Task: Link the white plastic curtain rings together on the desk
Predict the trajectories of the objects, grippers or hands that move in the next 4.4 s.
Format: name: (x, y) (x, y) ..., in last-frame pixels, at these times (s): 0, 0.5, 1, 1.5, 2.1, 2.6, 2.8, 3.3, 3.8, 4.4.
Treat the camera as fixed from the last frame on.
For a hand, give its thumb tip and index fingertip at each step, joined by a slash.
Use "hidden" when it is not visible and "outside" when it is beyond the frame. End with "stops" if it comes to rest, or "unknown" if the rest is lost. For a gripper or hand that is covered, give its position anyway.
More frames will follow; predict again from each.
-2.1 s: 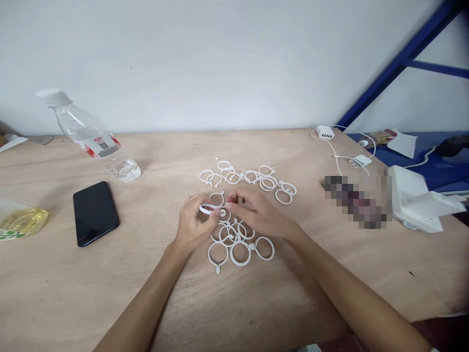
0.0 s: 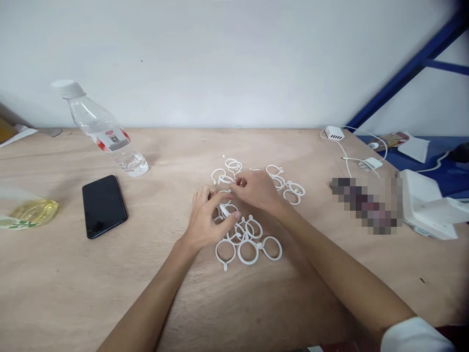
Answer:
white plastic curtain ring: (218, 176) (230, 200) (211, 210) (200, 200) (207, 191) (207, 191) (209, 192) (225, 198) (231, 206) (229, 216)
white plastic curtain ring: (226, 182) (234, 197) (245, 187) (236, 204) (237, 209) (232, 214) (236, 213) hidden hidden hidden
left hand: (236, 209)/(234, 199) (232, 203)/(234, 196) (218, 193)/(219, 195) (205, 199)/(200, 184) (234, 206)/(229, 220) (234, 206)/(228, 216) (210, 193)/(215, 191) (224, 203)/(224, 203) (236, 204)/(234, 198) (236, 205)/(227, 226)
right hand: (233, 183)/(237, 189) (242, 195)/(245, 208) (253, 185)/(254, 197) (243, 200)/(246, 212) (243, 205)/(243, 215) (240, 209)/(245, 218) (243, 210)/(244, 218) (242, 202)/(239, 204) (240, 206)/(244, 222) (241, 207)/(246, 225)

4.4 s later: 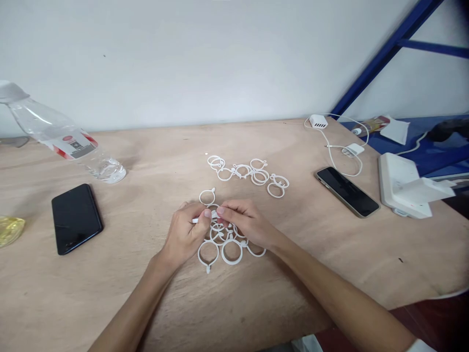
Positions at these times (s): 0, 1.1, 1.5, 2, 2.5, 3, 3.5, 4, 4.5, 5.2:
white plastic curtain ring: (225, 174) (210, 202) (211, 209) (209, 214) hidden hidden hidden hidden hidden hidden
white plastic curtain ring: (214, 159) (214, 159) (214, 159) (214, 159) (214, 159) (211, 174) (200, 177) stops
white plastic curtain ring: (218, 163) (218, 163) (218, 163) (218, 163) (214, 171) (217, 181) (223, 180) (212, 208) (210, 214) (210, 216)
left hand: (211, 206)/(207, 228) (216, 210)/(214, 195) (214, 211)/(216, 208) (215, 213)/(214, 218) (217, 214)/(220, 202) (208, 191)/(212, 176) (201, 178)/(205, 175) (221, 214)/(220, 195) (223, 223)/(226, 201) (224, 218)/(227, 205)
right hand: (215, 207)/(224, 225) (218, 212)/(209, 213) (226, 197)/(223, 191) (216, 205)/(216, 211) (214, 176)/(216, 172) (226, 187)/(222, 188) (231, 188)/(227, 188) (221, 200)/(217, 197) (219, 204)/(219, 201) (217, 209)/(221, 212)

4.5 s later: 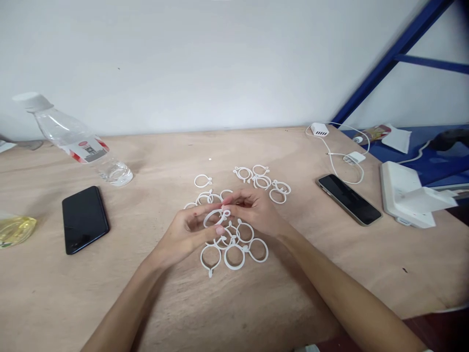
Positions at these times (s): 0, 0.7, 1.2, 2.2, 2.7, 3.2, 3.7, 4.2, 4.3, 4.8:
white plastic curtain ring: (202, 181) (202, 181) (202, 181) (208, 213) (207, 214) hidden hidden hidden hidden hidden
white plastic curtain ring: (245, 174) (245, 174) (245, 174) (245, 174) (245, 174) (246, 175) (213, 199) (215, 212) stops
left hand: (226, 227)/(229, 206) (228, 222)/(230, 209) (216, 223)/(220, 205) (216, 216)/(222, 206) (217, 216)/(222, 205) (218, 225)/(225, 208) (209, 211)/(206, 192) (217, 216)/(221, 203) (216, 215)/(221, 203) (218, 218)/(222, 209)
right hand: (223, 208)/(223, 205) (221, 213)/(224, 216) (209, 184)/(210, 178) (216, 202)/(219, 218) (214, 211)/(215, 216) (244, 179)/(244, 178) (229, 200)/(221, 203) (231, 197)/(225, 199) (232, 197)/(225, 205) (226, 202)/(228, 211)

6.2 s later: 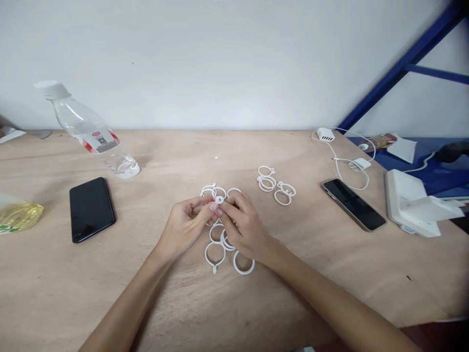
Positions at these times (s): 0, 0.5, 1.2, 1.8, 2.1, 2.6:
white plastic curtain ring: (265, 170) (265, 170) (265, 170) (216, 209) (219, 208) (221, 211)
left hand: (219, 201)/(219, 211) (221, 205)/(222, 208) (231, 222)/(221, 195) (208, 197)/(220, 199) (214, 202)/(219, 227) (216, 209)/(215, 224)
right hand: (221, 212)/(212, 216) (226, 200)/(215, 204) (276, 173)/(269, 166) (231, 206)/(222, 205) (229, 207)/(219, 209) (224, 205)/(219, 208)

